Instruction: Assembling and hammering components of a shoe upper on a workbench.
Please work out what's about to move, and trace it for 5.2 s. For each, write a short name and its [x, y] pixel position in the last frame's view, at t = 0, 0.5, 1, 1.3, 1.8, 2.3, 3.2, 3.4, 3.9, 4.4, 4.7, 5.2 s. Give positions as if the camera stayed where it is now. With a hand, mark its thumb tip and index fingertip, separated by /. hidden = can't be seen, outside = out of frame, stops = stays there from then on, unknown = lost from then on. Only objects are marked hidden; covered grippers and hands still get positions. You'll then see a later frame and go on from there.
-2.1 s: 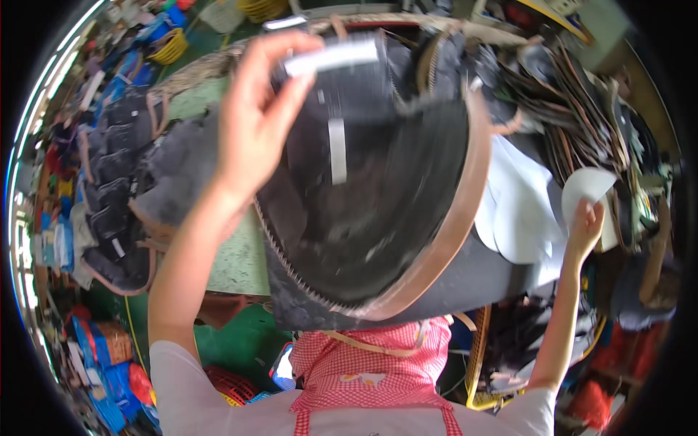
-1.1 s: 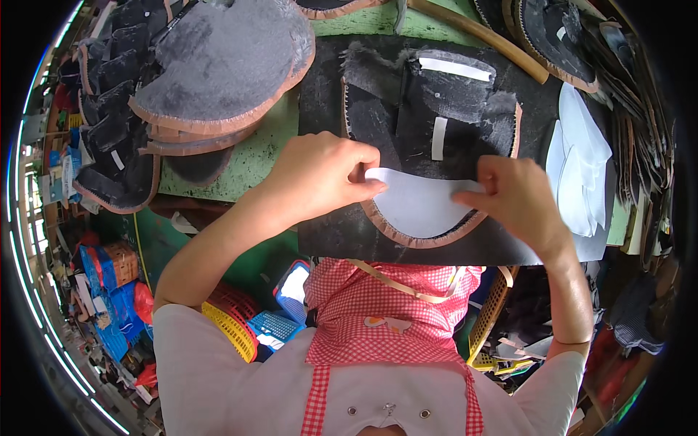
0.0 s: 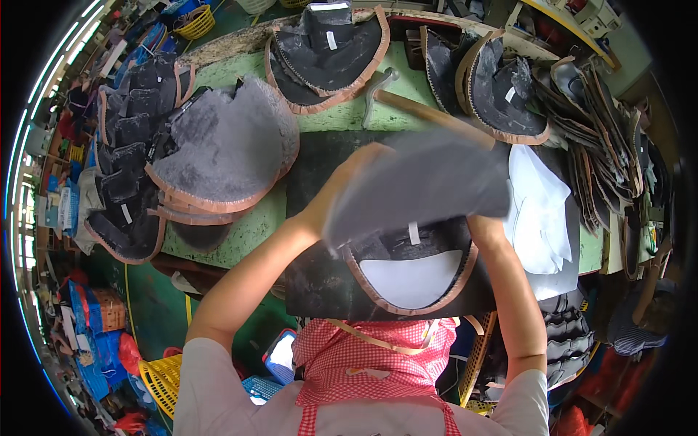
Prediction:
black fur-lined shoe upper with tan trim: [414, 223] [409, 258] [413, 268] [405, 262] [405, 272] [405, 281] [428, 304] [416, 288] [387, 260] [376, 252] [256, 171] [242, 150]
left hand: [386, 194]/[398, 170] [413, 211]/[399, 204] [407, 228]/[415, 212] [394, 222]/[412, 212] [396, 229]/[409, 217] [409, 245]/[411, 228] [425, 287]/[411, 255] [415, 260]/[423, 224] [371, 221]/[391, 201] [368, 215]/[353, 164] [203, 139]/[197, 116] [316, 26]/[299, 6]
right hand: [448, 190]/[443, 187] [450, 200]/[448, 198] [452, 217]/[443, 203] [442, 232]/[443, 216] [443, 234]/[439, 219] [431, 243]/[439, 225] [438, 281]/[431, 264] [439, 254]/[436, 230] [446, 262]/[453, 242] [394, 288]/[420, 224] [521, 223]/[530, 207] [530, 209]/[540, 196]

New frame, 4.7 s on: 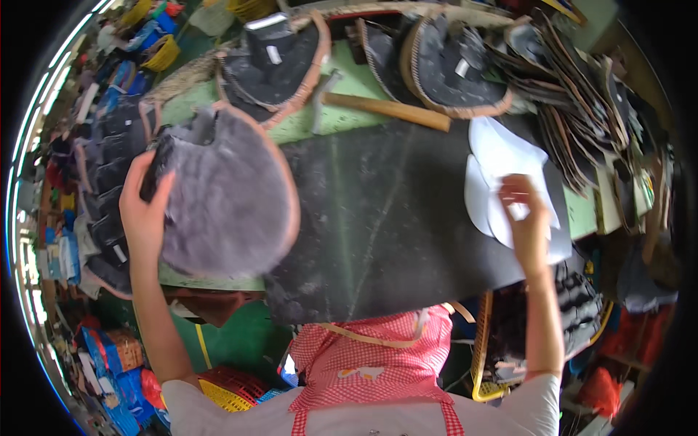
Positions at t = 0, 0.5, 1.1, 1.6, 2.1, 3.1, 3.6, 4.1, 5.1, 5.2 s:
black fur-lined shoe upper with tan trim: [227, 194] [209, 179] stops
black fur-lined shoe upper with tan trim: [273, 63] [276, 72] [321, 89] [381, 208] [375, 214] [371, 225] [393, 244] [380, 262] [359, 231] [365, 232]
white crescent toe stiffener: [513, 174] [507, 164] [539, 142] [536, 109] [370, 267] [374, 281] hidden hidden hidden hidden
left hand: [169, 175]/[161, 155] [264, 43]/[245, 26] [307, 93]/[305, 82] [371, 131]/[378, 93] [344, 247]/[331, 255] [354, 175]/[364, 169] [379, 174]/[378, 164] [380, 223]/[383, 204] [337, 180]/[341, 166] [349, 205]/[348, 181]
right hand: [496, 201]/[504, 183] [508, 185]/[516, 169] [555, 167]/[555, 167] [544, 153]/[536, 153] [410, 255]/[422, 259] [427, 172]/[425, 163] [421, 185]/[412, 191] [416, 209]/[415, 193] [417, 219]/[428, 227] [413, 224]/[429, 228]

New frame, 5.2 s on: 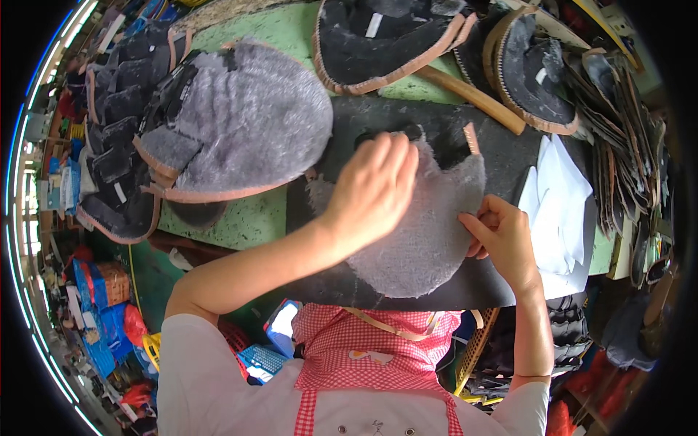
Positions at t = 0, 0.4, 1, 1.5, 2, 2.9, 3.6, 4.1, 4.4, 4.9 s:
black fur-lined shoe upper with tan trim: [414, 216] [402, 212] [259, 120] stops
black fur-lined shoe upper with tan trim: [378, 39] [378, 39] [378, 39] [400, 44] [450, 125] [443, 135] [451, 182] [451, 182] [451, 182] [449, 215]
black fur-lined shoe upper with tan trim: hidden hidden hidden hidden hidden [508, 57] [508, 113] stops
white crescent toe stiffener: hidden hidden [546, 238] [546, 238] [557, 226] [618, 247] [456, 231] [428, 234] stops
left hand: [400, 181]/[407, 155] [377, 221]/[391, 168] [324, 24]/outside [392, 2]/outside [455, 65]/[441, 32] [438, 90]/[444, 66] [441, 210]/[432, 207] [392, 210]/[380, 208] [424, 161]/[420, 125] [438, 156]/[445, 146]
right hand: [462, 218]/[475, 227] [425, 226]/[461, 161] [536, 251]/[563, 226] [556, 234]/[568, 222] [572, 232]/[575, 215] [610, 246]/[607, 232] [474, 244]/[477, 238] [464, 237]/[482, 241] [561, 232]/[567, 226] [512, 181]/[504, 183]

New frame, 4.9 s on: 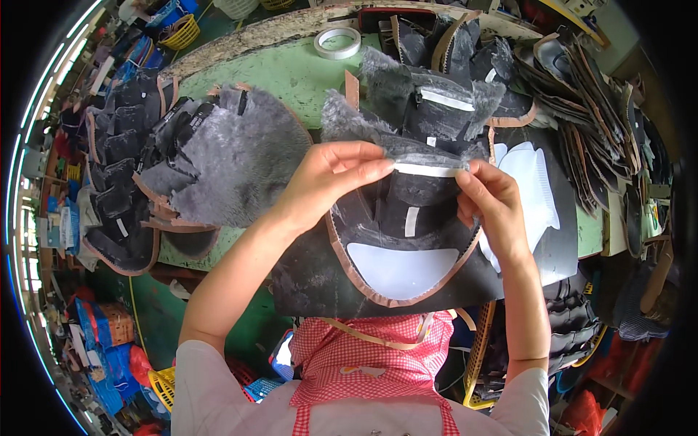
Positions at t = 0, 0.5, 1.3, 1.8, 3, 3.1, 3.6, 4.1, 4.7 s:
black fur-lined shoe upper with tan trim: [406, 218] [392, 224] [404, 259] [405, 271] [389, 249] [380, 249] [249, 155] stops
black fur-lined shoe upper with tan trim: [431, 114] [431, 114] [431, 114] [431, 114] [431, 114] [431, 114] [431, 114] [476, 177] [415, 200]
white crescent toe stiffener: hidden hidden hidden hidden hidden hidden [520, 194] [480, 217] [407, 253]
left hand: [380, 165]/[389, 157] [380, 177]/[380, 166] [400, 217]/[410, 196] [411, 227]/[415, 214] [358, 267]/[372, 253] [358, 202]/[357, 190] [325, 91]/[314, 37] [458, 70]/[448, 44] [376, 230]/[374, 234]
right hand: [458, 175]/[453, 180] [449, 174]/[445, 170] [452, 210]/[453, 178] [437, 221]/[436, 204] [410, 266]/[438, 203] [412, 264]/[438, 204] [518, 203]/[528, 183] [564, 184]/[556, 180] [450, 257]/[442, 247]

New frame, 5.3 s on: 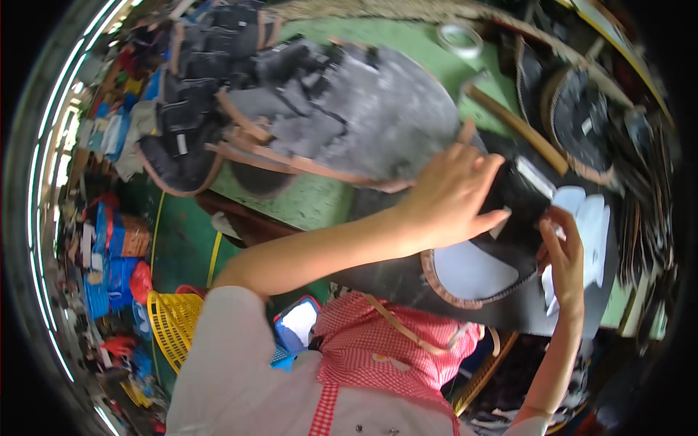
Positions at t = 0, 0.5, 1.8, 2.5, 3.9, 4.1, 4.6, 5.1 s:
black fur-lined shoe upper with tan trim: [493, 223] [496, 233] [481, 284] [485, 255] [493, 246] [447, 169] [386, 121] [386, 121]
left hand: [494, 210]/[491, 173] [515, 189]/[512, 186] [494, 251]/[495, 239] [479, 202]/[482, 188] [371, 255]/[390, 238] [267, 201]/[275, 185] [471, 80]/[465, 49] [568, 99]/[548, 59]
right hand: [543, 225]/[546, 227] [554, 219]/[557, 211] [528, 244]/[523, 229] [550, 236]/[541, 223] [534, 244]/[561, 197] [522, 150]/[543, 101] [578, 124]/[598, 124] [591, 123]/[608, 119]

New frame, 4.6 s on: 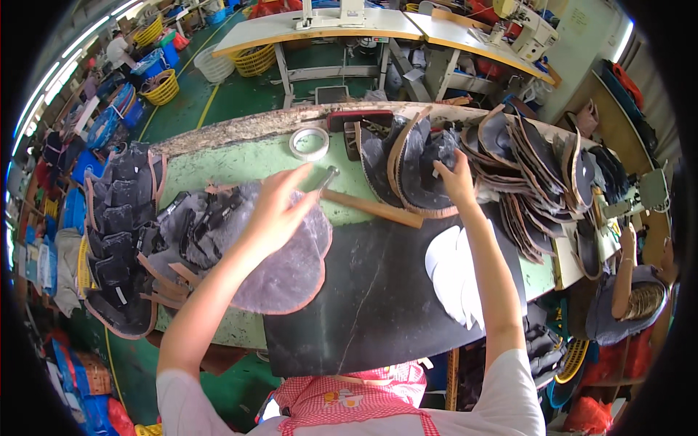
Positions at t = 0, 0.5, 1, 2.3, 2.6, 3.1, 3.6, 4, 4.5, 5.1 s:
black fur-lined shoe upper with tan trim: [270, 251] [270, 251] [270, 251] [238, 248] [235, 252] hidden hidden hidden hidden hidden
small stack of black shoe uppers: [428, 166] [424, 166] [271, 152] [273, 155] [273, 155] [273, 155] [273, 155] [273, 155] [278, 162] [283, 179]
stack of grey fur-lined shoe uppers: [234, 249] [234, 249] [234, 249] [210, 254] [209, 247] [233, 224] [482, 161] [490, 162] [476, 153] [476, 153]
left hand: [313, 196]/[305, 168] [409, 157]/[385, 128] [228, 155]/[222, 147] [144, 267]/[157, 252] [159, 268]/[169, 248] [182, 269]/[215, 244] [469, 168]/[473, 120] [471, 154]/[458, 102] [278, 118]/[278, 101] [277, 157]/[277, 148]
right hand: [431, 164]/[454, 149] [441, 160]/[460, 143] [308, 258]/[303, 209] [224, 249]/[251, 206] [229, 245]/[245, 214] [319, 245]/[313, 197] [489, 228]/[494, 214] [479, 263]/[491, 244] [462, 268]/[461, 254] [308, 153]/[321, 137]

